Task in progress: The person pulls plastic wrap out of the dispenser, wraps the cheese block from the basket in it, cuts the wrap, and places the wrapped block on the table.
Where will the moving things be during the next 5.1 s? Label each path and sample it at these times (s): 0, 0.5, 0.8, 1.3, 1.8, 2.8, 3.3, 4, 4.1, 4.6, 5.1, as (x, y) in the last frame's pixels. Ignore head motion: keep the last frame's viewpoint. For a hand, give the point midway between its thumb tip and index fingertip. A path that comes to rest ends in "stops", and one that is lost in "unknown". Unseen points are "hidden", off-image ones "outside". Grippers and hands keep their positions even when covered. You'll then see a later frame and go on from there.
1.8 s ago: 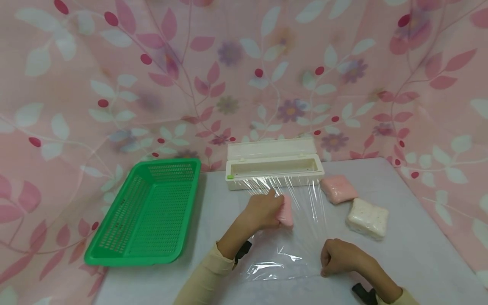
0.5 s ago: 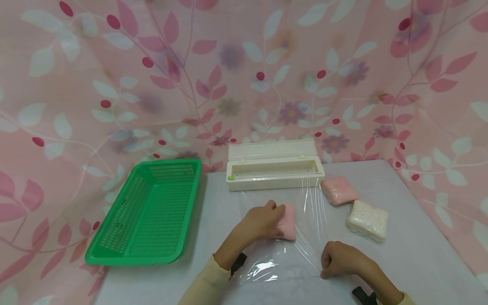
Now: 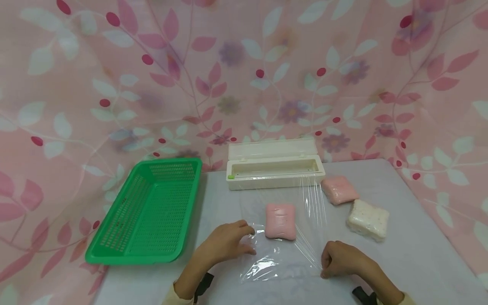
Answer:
clear plastic wrap sheet: (282, 234) (282, 233) (282, 233) (282, 232) (283, 229) (283, 214) (282, 211) stops
left hand: (253, 246) (245, 278) (243, 286) (242, 280) (236, 268) (238, 220) (238, 206) (243, 209) (244, 209) (241, 206) (269, 228)
right hand: (325, 278) (325, 277) (326, 277) (326, 277) (327, 275) (327, 224) (321, 207) (314, 211) (314, 211) (314, 205) (289, 220)

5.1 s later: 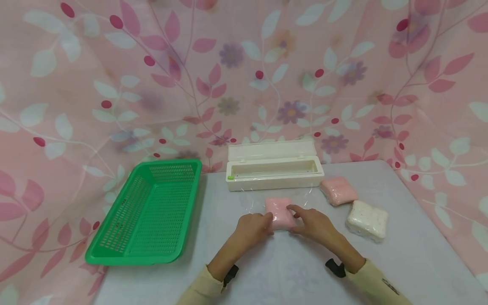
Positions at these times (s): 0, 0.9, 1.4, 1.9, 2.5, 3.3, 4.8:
pink cheese block: (280, 213) (279, 213) (280, 207) (279, 192) (279, 188) stops
clear plastic wrap sheet: (281, 210) (279, 209) (280, 203) (279, 191) (279, 187) (279, 186) (275, 187)
left hand: (269, 229) (269, 223) (269, 212) (267, 192) (268, 184) (270, 187) (256, 186)
right hand: (289, 220) (286, 223) (288, 208) (286, 190) (285, 180) (284, 187) (283, 190)

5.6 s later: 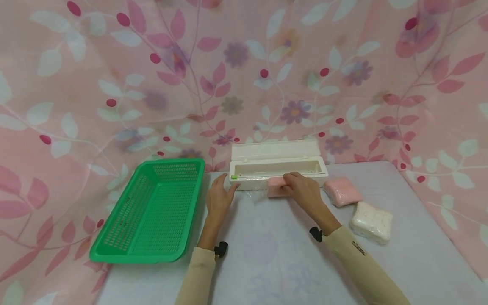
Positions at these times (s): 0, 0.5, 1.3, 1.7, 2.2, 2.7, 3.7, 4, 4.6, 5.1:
pink cheese block: (280, 187) (279, 188) (279, 188) (277, 187) (277, 186) (277, 186) (278, 202) (279, 206) stops
clear plastic wrap sheet: (276, 188) (276, 189) (275, 189) (274, 188) (274, 187) (273, 188) (279, 204) stops
right hand: (284, 186) (282, 187) (277, 187) (276, 184) (273, 181) (272, 183) (235, 177) (230, 178) (235, 178) (236, 178)

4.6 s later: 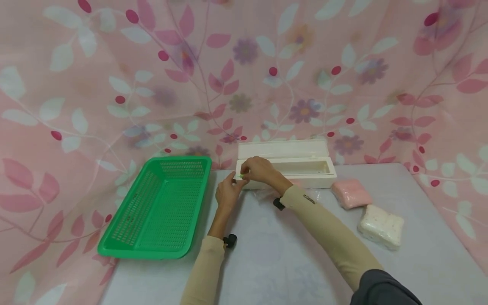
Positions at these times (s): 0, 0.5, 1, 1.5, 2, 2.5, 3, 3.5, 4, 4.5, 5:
clear plastic wrap sheet: (293, 188) (293, 188) (293, 188) (293, 188) (293, 188) (293, 188) (293, 188) (292, 204) (289, 204) stops
green slide cutter: (240, 177) (245, 176) (246, 177) (283, 174) (319, 175) (332, 174) stops
left hand: (242, 176) (242, 177) (241, 177) (241, 177) (242, 177) (241, 177) (242, 177) (246, 180) (245, 181) (244, 189) (244, 201)
right hand: (241, 177) (243, 177) (244, 176) (279, 175) (317, 175) (331, 175) (332, 177) (328, 185) (327, 184) (330, 196) (328, 208)

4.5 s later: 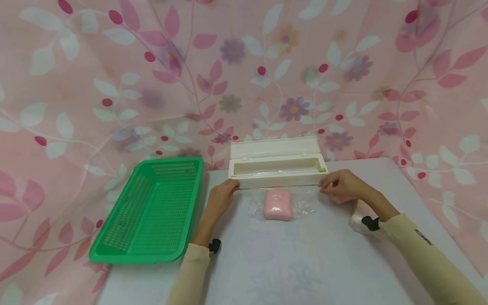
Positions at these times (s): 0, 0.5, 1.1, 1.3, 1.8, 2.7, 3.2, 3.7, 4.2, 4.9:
pink cheese block: (278, 204) (278, 204) (278, 204) (278, 204) (278, 204) (278, 204) (278, 205) (277, 203) (277, 212) (280, 226)
clear plastic wrap sheet: (279, 202) (279, 203) (278, 204) (278, 205) (278, 205) (278, 205) (278, 205) (277, 203) (278, 214) (281, 231)
left hand: (236, 188) (237, 201) (239, 205) (238, 206) (244, 206) (259, 214) (263, 216) (263, 205) (269, 197) (294, 208)
right hand: (321, 192) (319, 204) (318, 202) (318, 202) (317, 199) (295, 210) (290, 213) (287, 211) (288, 218) (292, 241)

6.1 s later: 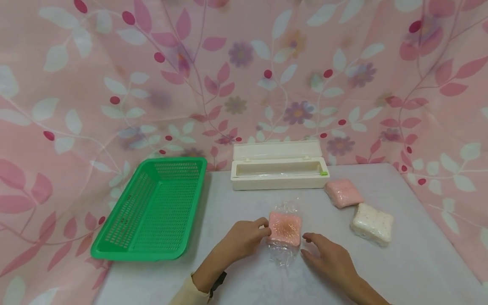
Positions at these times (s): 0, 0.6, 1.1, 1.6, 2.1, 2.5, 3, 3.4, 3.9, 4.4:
left hand: (264, 237) (269, 257) (271, 256) (270, 240) (270, 234) (268, 237) (272, 254) (275, 250) (280, 243) (280, 235)
right hand: (302, 248) (293, 254) (290, 249) (292, 241) (290, 235) (295, 234) (289, 248) (289, 250) (288, 241) (287, 234)

